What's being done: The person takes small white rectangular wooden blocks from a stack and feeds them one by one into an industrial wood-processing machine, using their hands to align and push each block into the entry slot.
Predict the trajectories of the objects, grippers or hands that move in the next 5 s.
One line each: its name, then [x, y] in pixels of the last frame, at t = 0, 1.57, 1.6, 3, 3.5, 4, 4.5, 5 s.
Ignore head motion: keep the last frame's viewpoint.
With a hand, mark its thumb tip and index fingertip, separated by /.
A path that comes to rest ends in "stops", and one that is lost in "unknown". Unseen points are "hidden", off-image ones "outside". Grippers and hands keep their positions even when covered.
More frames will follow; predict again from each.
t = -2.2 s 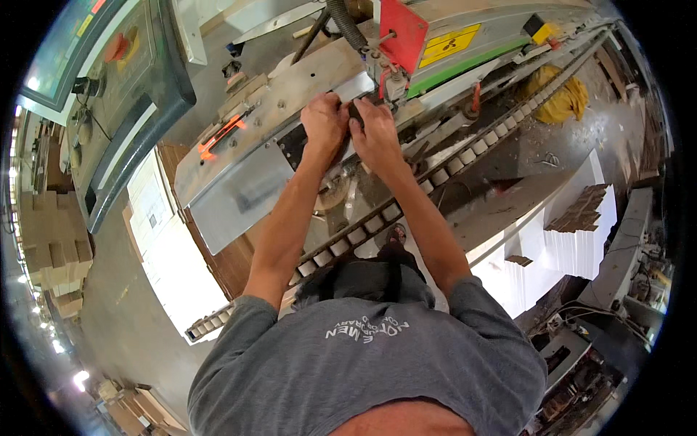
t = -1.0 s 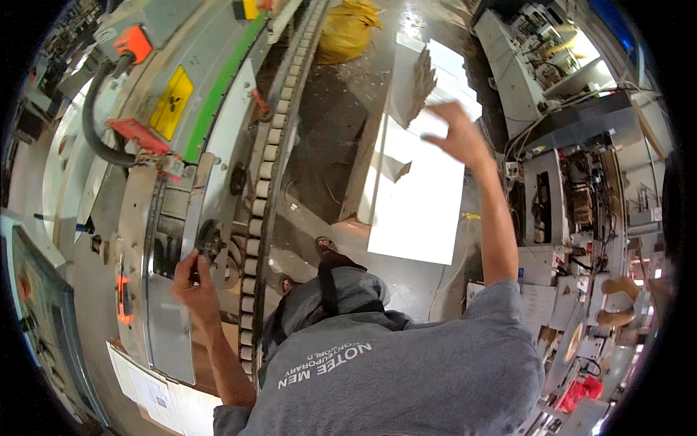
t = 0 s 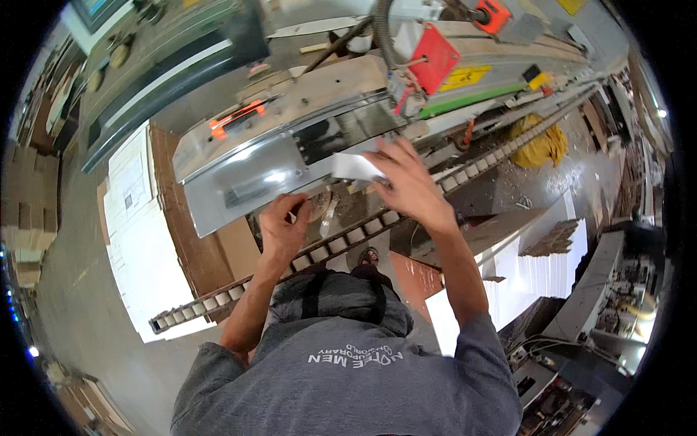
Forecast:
small white wooden block: [363, 167] [363, 104] [364, 104] hidden hidden hidden hidden hidden
small white wooden block: hidden hidden hidden [451, 216] [293, 139] [300, 130] [337, 114] [369, 102]
left hand: [307, 204]/[305, 195] [340, 124]/[335, 123] [344, 122]/[337, 122] [313, 194]/[310, 189] [262, 182]/[256, 177] [274, 154]/[264, 147] [312, 134]/[304, 137] [367, 112]/[356, 116]
right hand: [378, 179]/[369, 154] [361, 126]/[370, 111] [363, 125]/[373, 111] [455, 233]/[460, 207] [302, 150]/[297, 129] [299, 156]/[313, 137] [329, 137]/[344, 117] [363, 143]/[373, 121]

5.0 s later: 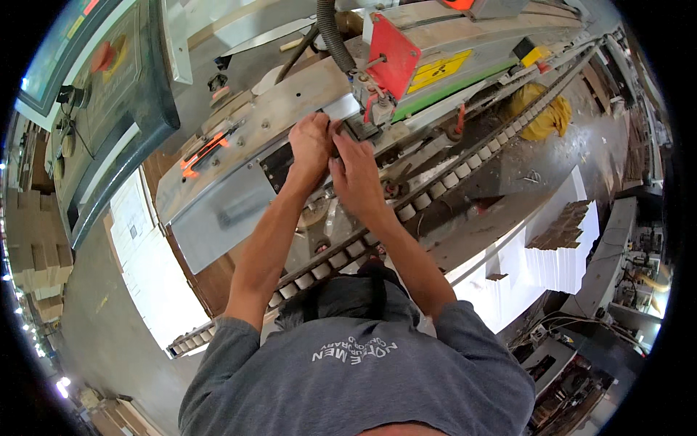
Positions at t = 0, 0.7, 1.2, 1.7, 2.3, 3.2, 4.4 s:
small white wooden block: hidden [501, 284] [467, 227] [269, 162] [276, 151] [343, 106] hidden
left hand: [336, 122]/[325, 128] [315, 182]/[314, 175] [298, 204]/[296, 198] [243, 214]/[237, 209] [254, 177]/[245, 175] [348, 116]/[336, 114] [279, 207]/[278, 203]
right hand: [333, 160]/[341, 134] [490, 300]/[511, 284] [469, 248]/[479, 224] [280, 168]/[269, 148] [279, 178]/[289, 153] [353, 188]/[355, 161] [411, 214]/[410, 188]

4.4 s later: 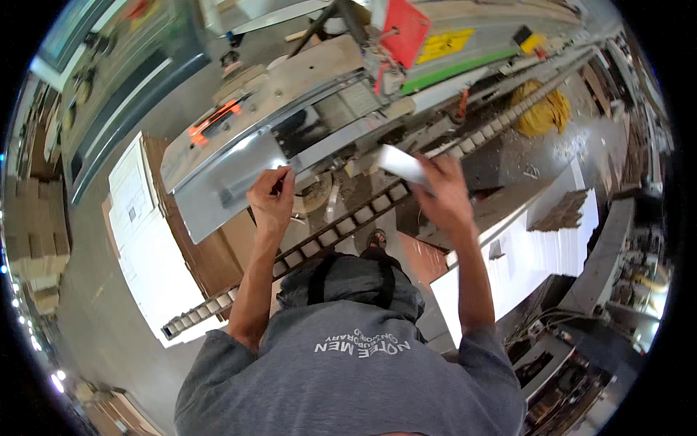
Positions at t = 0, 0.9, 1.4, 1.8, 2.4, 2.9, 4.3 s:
small white wooden block: [407, 167] [280, 124] [324, 97] [351, 85] hidden hidden hidden
small white wooden block: hidden hidden hidden hidden [504, 266] [501, 251] [311, 106]
left hand: [290, 173]/[288, 170] [258, 151]/[248, 146] [300, 123]/[292, 123] [350, 96]/[341, 96] [304, 142]/[303, 137] [321, 165]/[319, 161] [287, 130]/[281, 131]
right hand: [420, 184]/[420, 157] [286, 149]/[294, 123] [324, 120]/[332, 99] [356, 133]/[361, 110] [498, 277]/[518, 262] [496, 266]/[508, 250] [313, 127]/[320, 104]

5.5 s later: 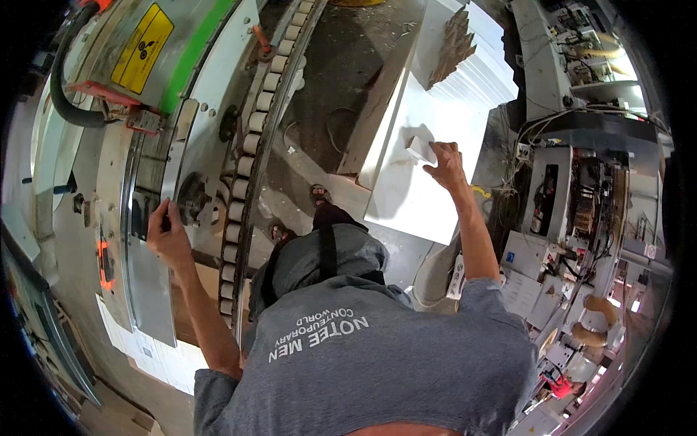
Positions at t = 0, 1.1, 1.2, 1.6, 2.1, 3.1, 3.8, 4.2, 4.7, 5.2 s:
small white wooden block: [426, 152] [134, 220] [136, 220] [136, 200] [145, 147] hidden hidden hidden hidden hidden
small white wooden block: hidden hidden hidden hidden hidden [414, 146] [132, 228] [135, 220] [139, 173] [154, 126]
left hand: [171, 204]/[167, 199] [149, 264]/[142, 266] [149, 256]/[142, 258] [145, 232]/[142, 237] [154, 164]/[153, 172] [175, 220]/[172, 217] [156, 273]/[150, 274] [145, 248]/[140, 252] [144, 204]/[143, 212] [163, 129]/[157, 135]
right hand: [428, 168]/[432, 143] [160, 234]/[151, 220] [154, 234]/[144, 217] [152, 221]/[140, 200] [160, 162]/[151, 143] [413, 157]/[413, 134] [154, 237]/[139, 229] [156, 235]/[142, 219] [155, 191]/[143, 171] [193, 173]/[179, 150]

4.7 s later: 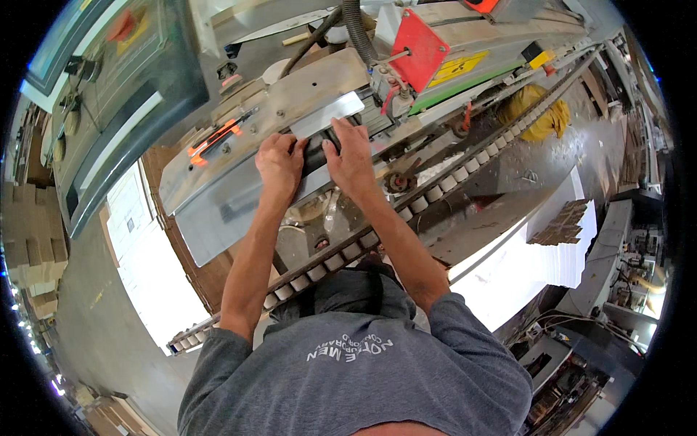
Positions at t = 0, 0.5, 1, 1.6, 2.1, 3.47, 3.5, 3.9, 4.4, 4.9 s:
small white wooden block: [328, 116] [363, 96] hidden hidden hidden hidden hidden hidden hidden hidden
stack of white wooden blocks: [555, 265] [555, 265] [555, 265] [551, 259] [553, 255] [527, 283] [527, 283] [526, 285] stops
small white wooden block: hidden hidden hidden [555, 241] [552, 240] [533, 271] [533, 270] [548, 289] [559, 270] [310, 175]
left hand: [303, 139]/[294, 144] [368, 107]/[358, 104] [433, 248]/[437, 238] [518, 236]/[521, 223] [520, 245]/[520, 241] [492, 269]/[494, 261] [492, 270]/[494, 261] [538, 271]/[560, 254] [545, 286]/[558, 277] [297, 193]/[292, 183]
right hand: [328, 143]/[334, 119] [376, 165]/[383, 140] [463, 298]/[469, 290] [525, 277]/[534, 276] [520, 276]/[530, 272] [489, 297]/[496, 293] [489, 297]/[497, 292] [486, 300]/[501, 300] [493, 338]/[504, 336] [402, 269]/[402, 249]

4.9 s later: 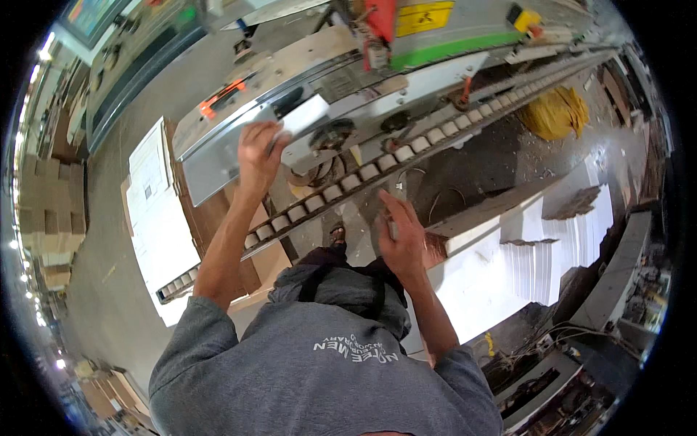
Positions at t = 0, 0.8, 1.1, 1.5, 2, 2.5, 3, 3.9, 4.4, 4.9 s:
small white wooden block: [298, 120] [275, 101] [301, 86] [340, 68] hidden hidden hidden hidden hidden hidden
small white wooden block: hidden hidden hidden hidden hidden [552, 268] [364, 130] [285, 96] [322, 77] [347, 66]
left hand: [288, 138]/[282, 127] [257, 127]/[248, 124] [283, 110]/[276, 109] [329, 88]/[321, 88] [317, 98]/[313, 88] [324, 135]/[327, 128] [279, 162]/[278, 154] [266, 121]/[259, 119] [300, 100]/[294, 101] [346, 76]/[337, 79]
right hand: [385, 219]/[384, 195] [274, 137]/[281, 109] [294, 118]/[307, 94] [334, 99]/[348, 73] [451, 204]/[465, 182] [546, 281]/[563, 270] [383, 149]/[380, 121] [283, 120]/[290, 100] [317, 98]/[325, 81] [344, 103]/[353, 84]

